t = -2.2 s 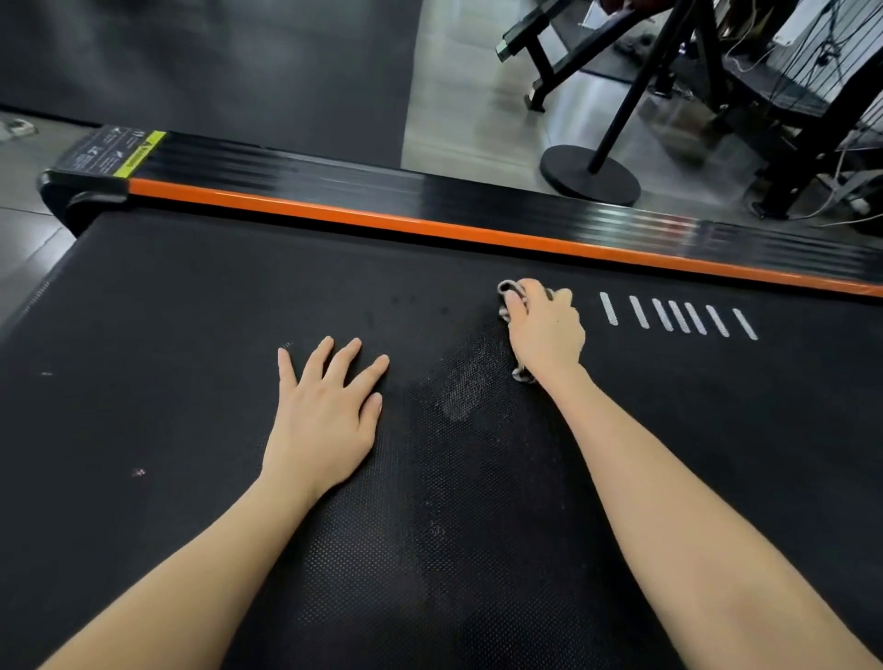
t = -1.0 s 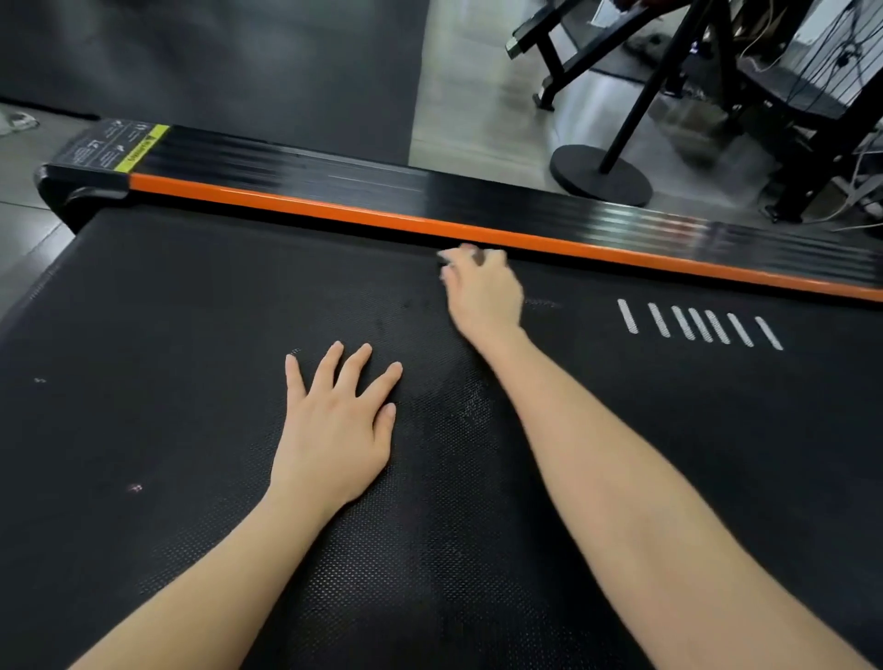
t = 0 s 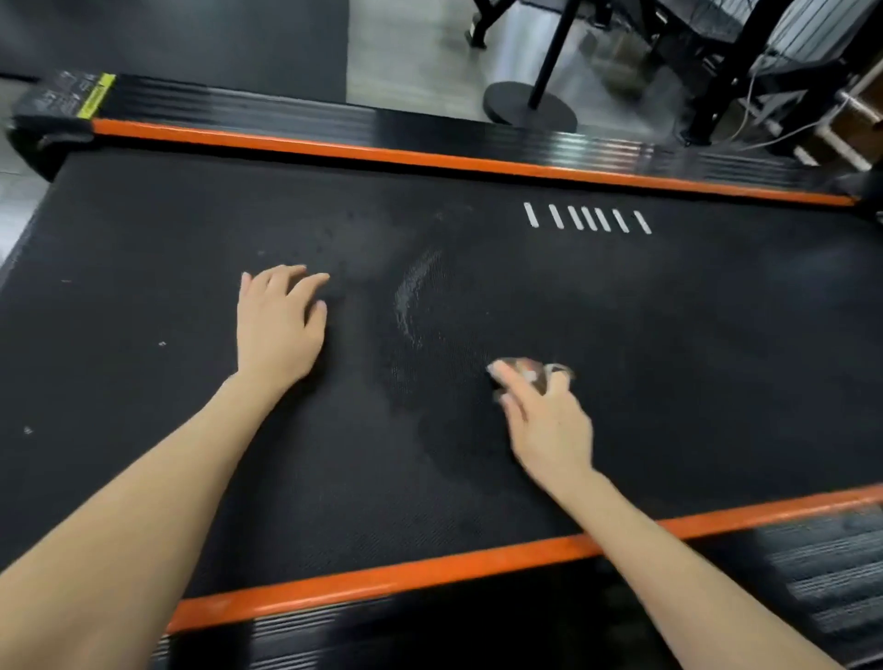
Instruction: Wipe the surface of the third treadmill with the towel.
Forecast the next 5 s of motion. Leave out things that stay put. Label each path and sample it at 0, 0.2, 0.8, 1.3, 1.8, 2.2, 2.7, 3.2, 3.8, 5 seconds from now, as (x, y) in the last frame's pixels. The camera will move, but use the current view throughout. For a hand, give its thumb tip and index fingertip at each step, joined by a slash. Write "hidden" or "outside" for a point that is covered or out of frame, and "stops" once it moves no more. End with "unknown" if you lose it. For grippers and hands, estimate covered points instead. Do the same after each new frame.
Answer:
small brown towel with gray trim: (528, 376) (397, 451) (349, 475) (366, 348) (333, 422) (374, 317) (404, 248) (364, 218) (372, 174) (288, 296)
left hand: (316, 304)/(318, 284) (290, 397)/(294, 369) (272, 432)/(278, 398) (253, 412)/(257, 372) (130, 377)/(130, 355) (172, 287)/(185, 263) (217, 260)/(234, 232) (223, 267)/(214, 243) (223, 269)/(215, 247) (223, 264)/(215, 238)
right hand: (503, 395)/(495, 362) (386, 496)/(359, 459) (346, 510)/(317, 470) (357, 356)/(337, 335) (334, 453)/(306, 439) (360, 333)/(348, 310) (394, 245)/(391, 231) (351, 221)/(351, 207) (358, 175)/(374, 176) (273, 318)/(280, 306)

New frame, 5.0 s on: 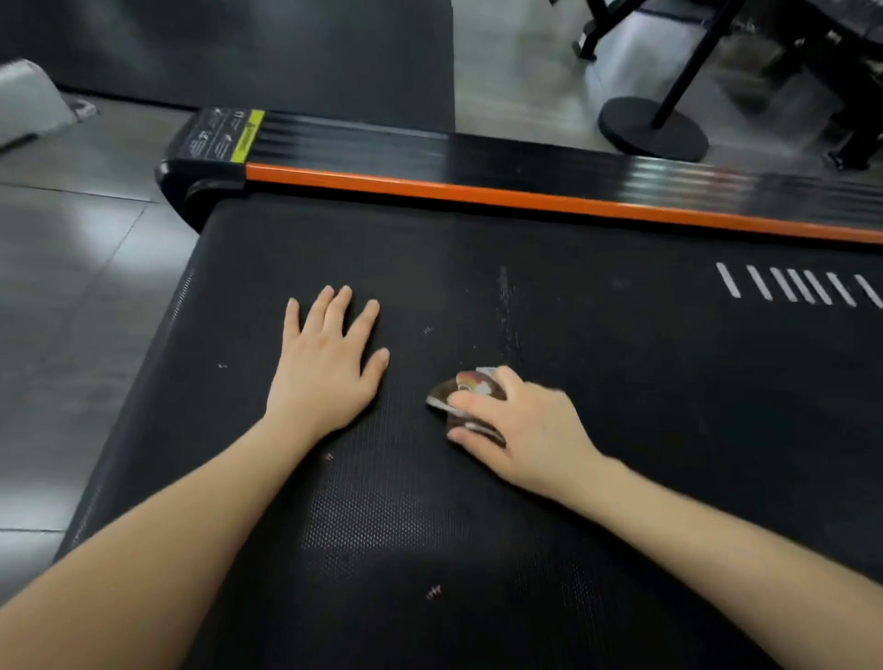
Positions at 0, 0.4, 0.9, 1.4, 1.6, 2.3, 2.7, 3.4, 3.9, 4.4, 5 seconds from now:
small brown towel with gray trim: (466, 397) (464, 433) (515, 451) (438, 593) (461, 517) outside outside (281, 589) (305, 474) (315, 425) (376, 411)
left hand: (385, 348)/(367, 305) (383, 345)/(368, 299) (364, 352)/(353, 310) (184, 540)/(158, 469) (199, 540)/(175, 472) (203, 538)/(176, 478) (210, 538)/(185, 478) (149, 456)/(125, 405) (211, 382)/(186, 331) (212, 383)/(188, 338) (208, 380)/(184, 328)
right hand: (454, 430)/(451, 404) (441, 457)/(450, 426) (493, 475)/(511, 443) (416, 642)/(430, 594) (432, 532)/(467, 497) outside outside/(511, 665) (245, 640)/(282, 598) (275, 509)/(305, 489) (292, 454)/(317, 435) (354, 430)/(370, 413)

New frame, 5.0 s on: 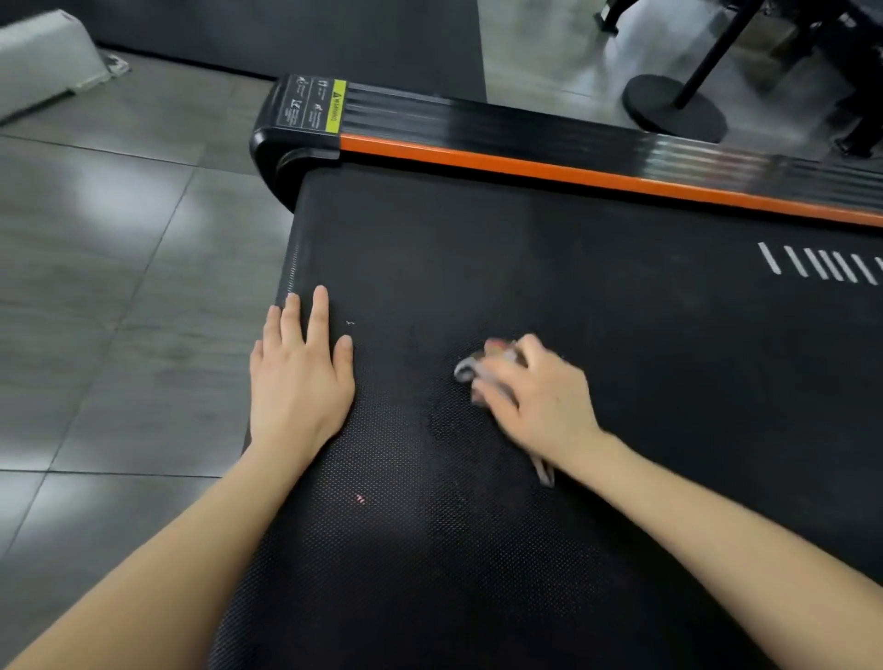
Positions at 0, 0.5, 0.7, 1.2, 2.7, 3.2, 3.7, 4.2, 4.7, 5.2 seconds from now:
small brown towel with gray trim: (491, 365) (515, 216) (503, 193) (477, 189) (437, 223) (445, 376) (367, 438) (345, 446) (303, 390) (331, 287)
left hand: (342, 336)/(315, 289) (312, 277)/(295, 245) (312, 276)/(296, 243) (312, 276)/(297, 242) (310, 275)/(295, 247) (275, 396)/(258, 362) (249, 488)/(242, 446) (246, 490)/(249, 448) (187, 465)/(242, 447) (314, 412)/(267, 362)
right hand: (477, 380)/(480, 368) (506, 209)/(520, 209) (493, 189)/(503, 188) (472, 178)/(487, 178) (427, 223)/(436, 207) (426, 382)/(436, 359) (344, 457)/(359, 430) (320, 463)/(338, 442) (284, 416)/(293, 402) (315, 305)/(326, 290)

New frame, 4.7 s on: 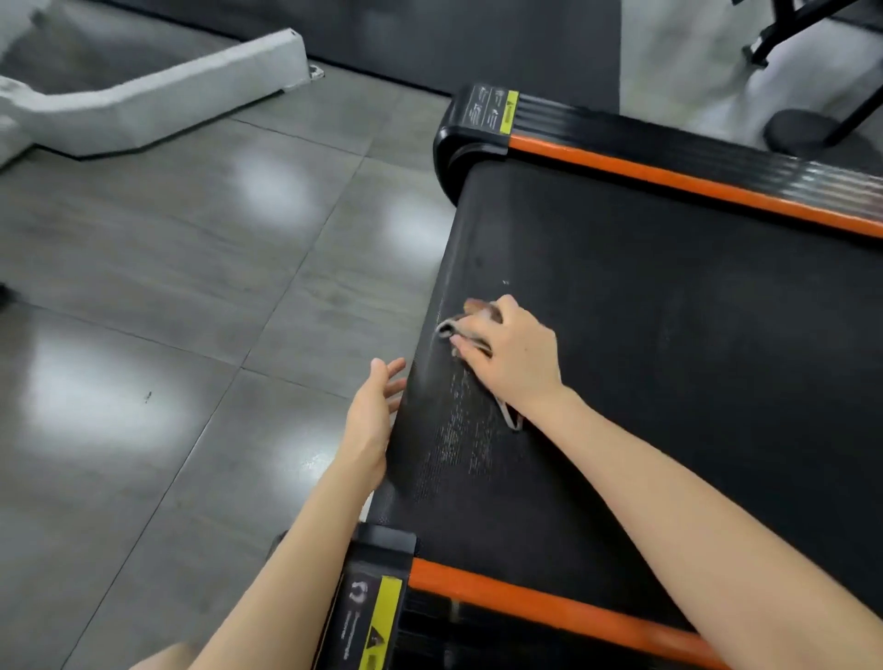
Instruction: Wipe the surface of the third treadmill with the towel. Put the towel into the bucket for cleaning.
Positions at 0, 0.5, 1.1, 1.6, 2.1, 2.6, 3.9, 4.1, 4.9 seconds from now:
small brown towel with gray trim: (472, 323) (495, 253) (493, 265) (484, 195) (542, 387) (682, 543) (553, 439) hidden hidden
left hand: (383, 360)/(415, 360) (482, 339)/(434, 304) (477, 339)/(433, 307) (477, 334)/(442, 312) (465, 344)/(441, 323) (504, 384)/(503, 360) (515, 490)/(461, 362) unknown
right hand: (457, 339)/(460, 333) (482, 264)/(488, 256) (481, 276)/(482, 271) (473, 199)/(479, 193) (528, 402)/(526, 396) (670, 561)/(648, 537) (652, 398)/(577, 361) unknown

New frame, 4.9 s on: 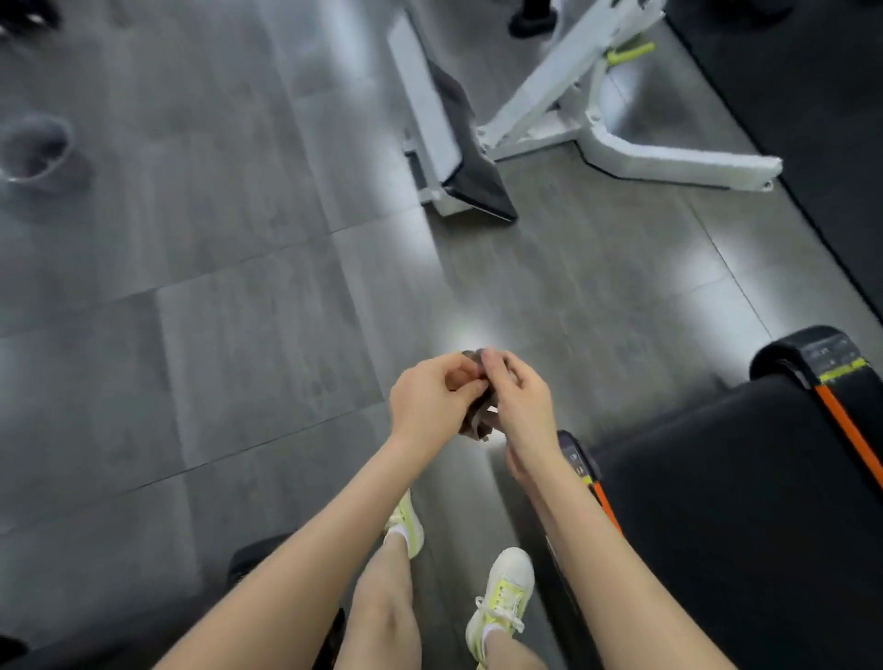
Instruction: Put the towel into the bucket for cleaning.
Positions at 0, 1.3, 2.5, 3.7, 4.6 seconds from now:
small brown towel with gray trim: (479, 398) outside outside (68, 156) (58, 134)
left hand: (482, 376)/(483, 379) outside outside (47, 153)/(58, 153) (40, 142)/(44, 138)
right hand: (478, 350)/(475, 378) outside outside (64, 155)/(78, 150) (55, 133)/(65, 133)

